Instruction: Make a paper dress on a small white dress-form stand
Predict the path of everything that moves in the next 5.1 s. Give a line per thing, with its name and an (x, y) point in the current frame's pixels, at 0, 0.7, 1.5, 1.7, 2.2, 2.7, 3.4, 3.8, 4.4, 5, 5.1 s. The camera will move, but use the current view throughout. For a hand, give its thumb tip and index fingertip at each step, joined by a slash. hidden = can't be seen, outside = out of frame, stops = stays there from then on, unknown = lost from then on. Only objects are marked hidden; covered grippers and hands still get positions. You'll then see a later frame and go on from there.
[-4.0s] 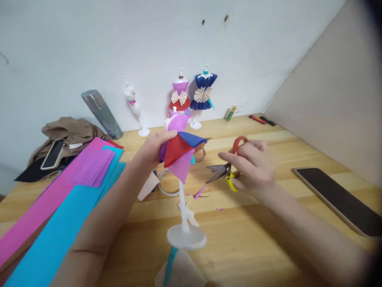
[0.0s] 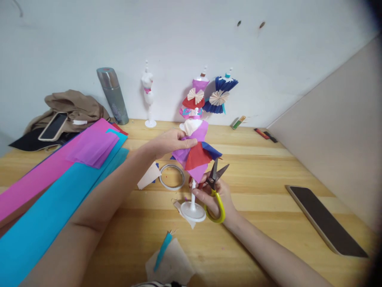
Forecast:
white dress form with purple, red and blue paper dress: (195, 160) (197, 160) (191, 158) (188, 159) (185, 156) (184, 132) (178, 120) (174, 115) (178, 113) (169, 114) (169, 119)
scissors with red and yellow handles: (213, 183) (215, 183) (213, 183) (211, 183) (222, 176) (247, 176) (205, 196) (192, 201) (227, 188) (301, 159) (292, 163)
left hand: (206, 146)/(188, 151) (204, 145)/(190, 151) (196, 128)/(186, 139) (192, 126)/(183, 135) (183, 126)/(178, 132) (175, 105)/(167, 113) (161, 88)/(156, 90) (152, 86)/(150, 98) (152, 85)/(151, 87) (151, 83)/(144, 94) (153, 87)/(145, 100)
right hand: (189, 193)/(198, 186) (193, 191)/(201, 186) (190, 194)/(199, 186) (191, 198)/(198, 188) (205, 184)/(206, 177) (253, 184)/(226, 181) (193, 216)/(186, 181) (195, 224)/(182, 180) unknown

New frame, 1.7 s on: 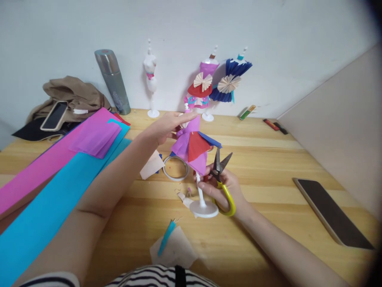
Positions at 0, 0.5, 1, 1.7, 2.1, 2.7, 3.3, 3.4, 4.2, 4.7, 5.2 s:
white dress form with purple, red and blue paper dress: (193, 150) (189, 146) (190, 121) (184, 107) (180, 101) (185, 97) (174, 100) (174, 105) (186, 130) (193, 156) (194, 165)
scissors with red and yellow handles: (217, 175) (230, 167) (259, 167) (210, 187) (197, 192) (236, 180) (334, 148) (323, 152) (335, 144) (256, 169) (241, 175)
left hand: (198, 115)/(188, 125) (188, 115)/(183, 121) (181, 90)/(172, 99) (165, 67)/(160, 72) (156, 66)/(152, 82) (156, 62)/(154, 67) (154, 61)/(146, 76) (157, 66)/(147, 84) (171, 63)/(175, 85) (204, 119)/(202, 131) (203, 134)/(207, 142)
right hand: (195, 189)/(202, 179) (211, 175)/(212, 169) (267, 176)/(235, 172) (197, 206)/(190, 173) (199, 214)/(186, 171) unknown

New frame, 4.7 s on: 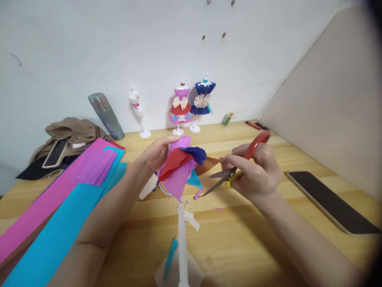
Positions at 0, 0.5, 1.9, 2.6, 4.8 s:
white dress form with purple, red and blue paper dress: (180, 170) (186, 177) (171, 157) (168, 157) (170, 159)
scissors with red and yellow handles: (232, 172) (223, 180) hidden (198, 185) hidden
left hand: (182, 136)/(183, 146) (188, 148)/(193, 154) (164, 130)/(158, 134) (162, 129)/(151, 136) (167, 134)/(156, 139)
right hand: (222, 158)/(218, 160) (215, 164)/(207, 168) unknown

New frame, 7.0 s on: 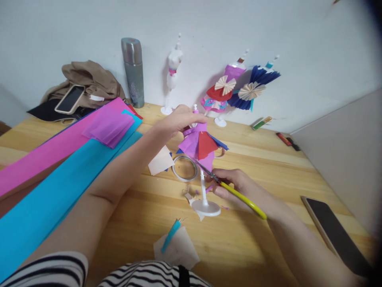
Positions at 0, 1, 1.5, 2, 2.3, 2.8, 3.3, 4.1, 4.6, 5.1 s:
white dress form with purple, red and blue paper dress: (199, 147) (200, 148) (200, 148) (201, 149) (201, 149) (200, 149) (200, 147) (202, 148) (202, 140) (206, 129)
scissors with red and yellow handles: (215, 179) (216, 179) (218, 186) (218, 181) (218, 179) (218, 179) (222, 197) (227, 169) (236, 175) (225, 163)
left hand: (206, 121)/(195, 120) (208, 123)/(196, 121) (208, 123)/(196, 123) (207, 122)/(198, 124) (207, 124)/(197, 125) (208, 125)/(198, 125) (207, 123)/(196, 122) (212, 122)/(197, 123) (212, 110)/(199, 114) (208, 95)/(197, 100)
right hand: (206, 190)/(212, 191) (206, 190)/(214, 195) (207, 199)/(212, 198) (209, 192)/(217, 195) (209, 193)/(215, 192) (207, 192)/(214, 193) (215, 214)/(220, 207) (205, 174)/(214, 173) (229, 180)/(222, 180) (213, 165)/(213, 163)

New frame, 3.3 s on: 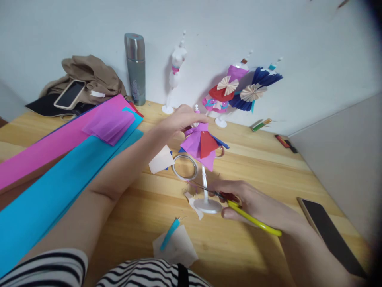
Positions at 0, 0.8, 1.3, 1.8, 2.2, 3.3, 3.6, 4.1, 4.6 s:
white dress form with purple, red and blue paper dress: (201, 147) (203, 148) (203, 140) (208, 128) (206, 118) (203, 135) (207, 133) (210, 132) (210, 129)
scissors with red and yellow handles: (222, 196) (228, 169) (236, 175) (226, 163) (279, 159) (243, 158) (238, 156) (233, 156) (232, 158)
left hand: (209, 122)/(198, 122) (214, 122)/(199, 122) (215, 110)/(202, 113) (212, 95)/(201, 99) (206, 81)/(195, 90) (201, 91)/(208, 96) (206, 88)/(205, 94) (210, 85)/(202, 95) (210, 83)/(199, 96)
right hand: (215, 213)/(219, 206) (206, 173)/(214, 172) (230, 180)/(222, 179) (214, 165)/(214, 162) (248, 157)/(256, 154) (230, 154)/(236, 143) (225, 154)/(233, 144) (220, 157)/(223, 149) (218, 158)/(222, 149)

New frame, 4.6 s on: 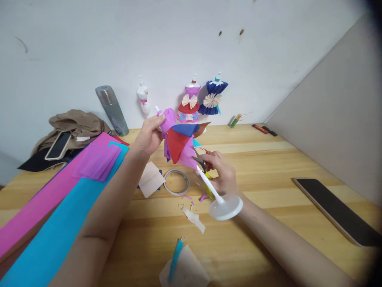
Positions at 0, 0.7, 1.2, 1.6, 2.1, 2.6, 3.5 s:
white dress form with purple, red and blue paper dress: (181, 145) (181, 146) (181, 146) (181, 146) (180, 149) (178, 151) (184, 158)
scissors with red and yellow handles: (205, 165) (204, 166) (204, 165) (205, 166) (219, 165) (213, 165) (211, 164)
left hand: (167, 111)/(163, 122) (166, 113)/(163, 122) (167, 112)/(163, 122) (167, 113)/(165, 121) (167, 116)/(164, 123) (164, 112)/(165, 122) (171, 117)/(171, 124)
right hand: (195, 168)/(194, 160) (195, 168)/(194, 161) (196, 167)/(194, 161) (196, 167)/(196, 163) (205, 164)/(206, 159) (201, 169)/(203, 158) (202, 163)/(201, 156)

